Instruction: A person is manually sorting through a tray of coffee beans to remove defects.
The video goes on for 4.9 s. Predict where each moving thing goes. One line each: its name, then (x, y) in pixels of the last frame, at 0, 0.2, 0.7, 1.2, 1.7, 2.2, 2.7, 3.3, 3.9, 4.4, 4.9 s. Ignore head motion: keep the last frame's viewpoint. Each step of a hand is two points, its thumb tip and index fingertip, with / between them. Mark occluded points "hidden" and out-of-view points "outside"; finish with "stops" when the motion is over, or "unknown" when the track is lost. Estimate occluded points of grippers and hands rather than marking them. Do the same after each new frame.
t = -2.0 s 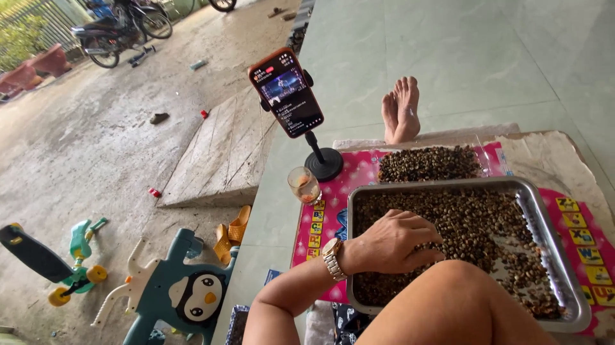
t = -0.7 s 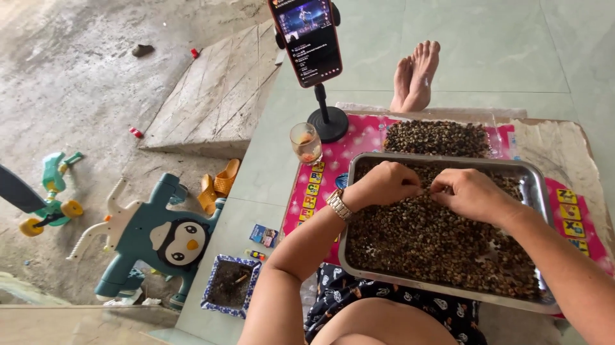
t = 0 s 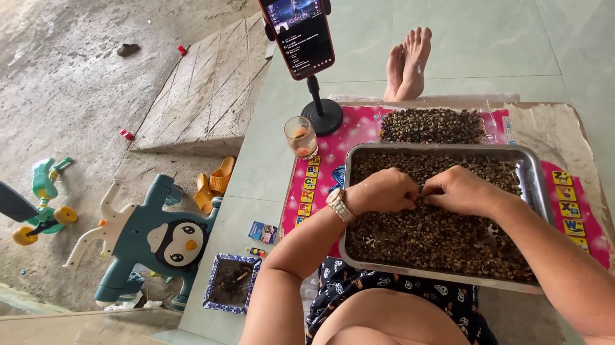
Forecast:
left hand: (413, 203)/(408, 202) (410, 178)/(413, 179) (408, 196)/(402, 193) (416, 179)/(399, 188) (408, 193)/(404, 191) (413, 174)/(414, 180) (406, 194)/(403, 194) (412, 177)/(410, 182) (401, 183)/(399, 187) (406, 179)/(399, 182) (414, 203)/(413, 201)
right hand: (428, 199)/(423, 204) (429, 189)/(428, 194) (421, 204)/(421, 200) (424, 185)/(432, 195) (421, 195)/(420, 191) (439, 174)/(434, 178) (419, 201)/(418, 197) (436, 173)/(430, 177) (417, 204)/(415, 200) (419, 206)/(420, 205) (432, 174)/(435, 182)

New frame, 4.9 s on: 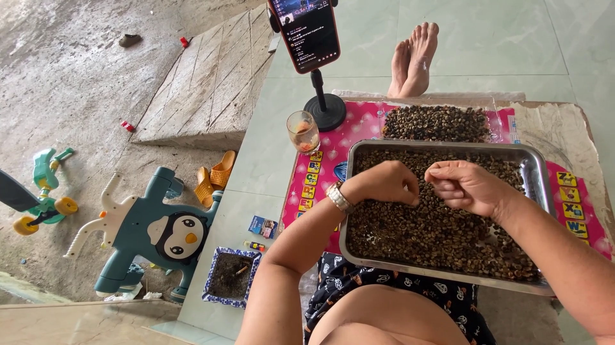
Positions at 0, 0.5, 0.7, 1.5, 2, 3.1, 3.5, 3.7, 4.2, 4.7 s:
green-brown coffee beans: (436, 218) (438, 221) (437, 215) (442, 209) (440, 210) (435, 204) (431, 216) stops
left hand: (416, 201)/(415, 199) (411, 196)/(406, 195) (406, 189)/(405, 186) (398, 153)/(404, 157) (393, 170)/(391, 174) (379, 205)/(382, 203) (405, 182)/(403, 183) (405, 170)/(405, 173) (395, 193)/(397, 190) (410, 181)/(415, 182)
right hand: (434, 171)/(437, 180) (426, 205)/(428, 204) (421, 188)/(429, 187) (443, 154)/(439, 157) (430, 173)/(428, 168) (453, 216)/(448, 199) (421, 187)/(416, 186) (425, 185)/(419, 181) (427, 190)/(422, 184) (422, 195)/(418, 192)

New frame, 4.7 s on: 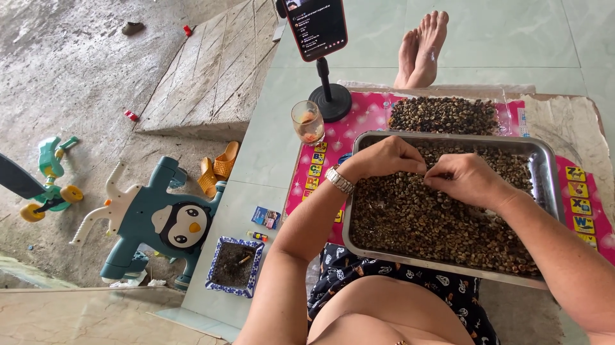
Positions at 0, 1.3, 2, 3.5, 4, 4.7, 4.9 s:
left hand: (420, 170)/(424, 171) (419, 168)/(420, 167) (414, 183)/(403, 184) (410, 169)/(402, 171) (413, 186)/(407, 184) (412, 203)/(405, 199) (413, 193)/(409, 192)
right hand: (430, 184)/(427, 181) (439, 173)/(433, 173) (426, 192)/(428, 188) (424, 166)/(421, 169) (424, 187)/(429, 184) (432, 166)/(430, 179) (426, 190)/(428, 189)

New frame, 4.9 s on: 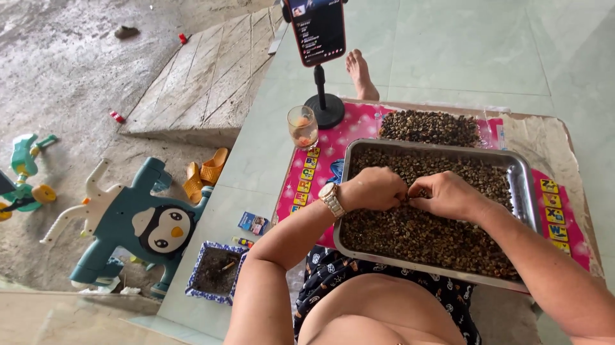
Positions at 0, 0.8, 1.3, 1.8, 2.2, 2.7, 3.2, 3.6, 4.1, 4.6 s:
left hand: (398, 202)/(393, 201) (402, 193)/(398, 195) (394, 212)/(390, 206) (391, 156)/(395, 162) (394, 200)/(395, 195) (409, 142)/(396, 158) (435, 117)/(423, 129) (359, 334)/(373, 320) (335, 243)/(339, 239) (386, 247)/(392, 234)
right hand: (410, 200)/(411, 199) (424, 165)/(427, 178) (408, 208)/(408, 206) (420, 168)/(425, 184) (420, 170)/(428, 182) (426, 173)/(421, 180) (437, 150)/(430, 165) (443, 120)/(440, 118) (442, 158)/(439, 150) (394, 133)/(404, 111)

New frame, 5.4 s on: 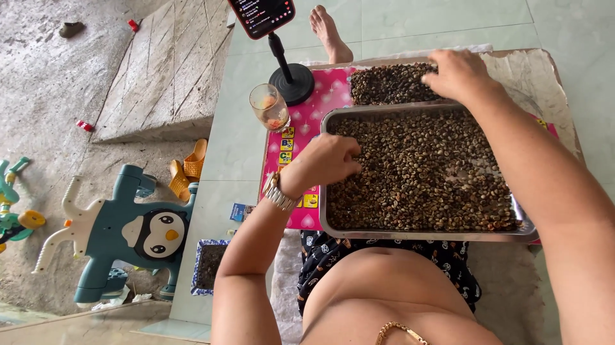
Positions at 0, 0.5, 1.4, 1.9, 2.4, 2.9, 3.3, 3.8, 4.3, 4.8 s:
left hand: (357, 169)/(355, 162) (361, 164)/(359, 156) (352, 174)/(352, 169) (375, 183)/(376, 183) (392, 179)/(389, 179) (379, 156)/(384, 152) (383, 136)/(381, 131) (379, 127)/(387, 123) (387, 135)/(388, 129) (388, 135)/(391, 134)
right hand: (421, 78)/(426, 60) (406, 81)/(394, 78) (422, 114)/(418, 109) (416, 199)/(414, 188) (420, 176)/(415, 176) (425, 153)/(414, 140) (404, 138)/(405, 137) (404, 121)/(398, 115) (404, 121)/(404, 119) (405, 123)/(408, 129)

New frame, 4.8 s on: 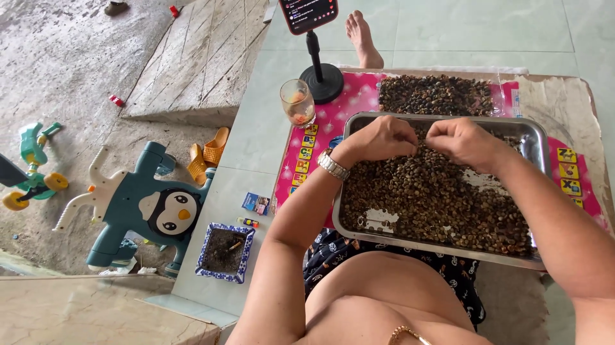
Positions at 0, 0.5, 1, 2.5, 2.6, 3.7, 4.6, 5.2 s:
green-brown coffee beans: (434, 192) (433, 193) (432, 188) (434, 189) (433, 189) (430, 188) (430, 179) (430, 179)
left hand: (412, 152)/(414, 151) (406, 160)/(404, 158) (406, 142)/(410, 149) (406, 140)/(406, 143) (400, 134)/(404, 138) (406, 137)/(398, 141) (397, 162)/(399, 163) (397, 162)/(399, 162)
right hand: (429, 142)/(431, 148) (419, 163)/(418, 161) (433, 131)/(438, 141) (421, 154)/(420, 156) (429, 148)/(424, 152) (417, 151)/(418, 150) (335, 294)/(327, 304) (329, 315)/(320, 327)

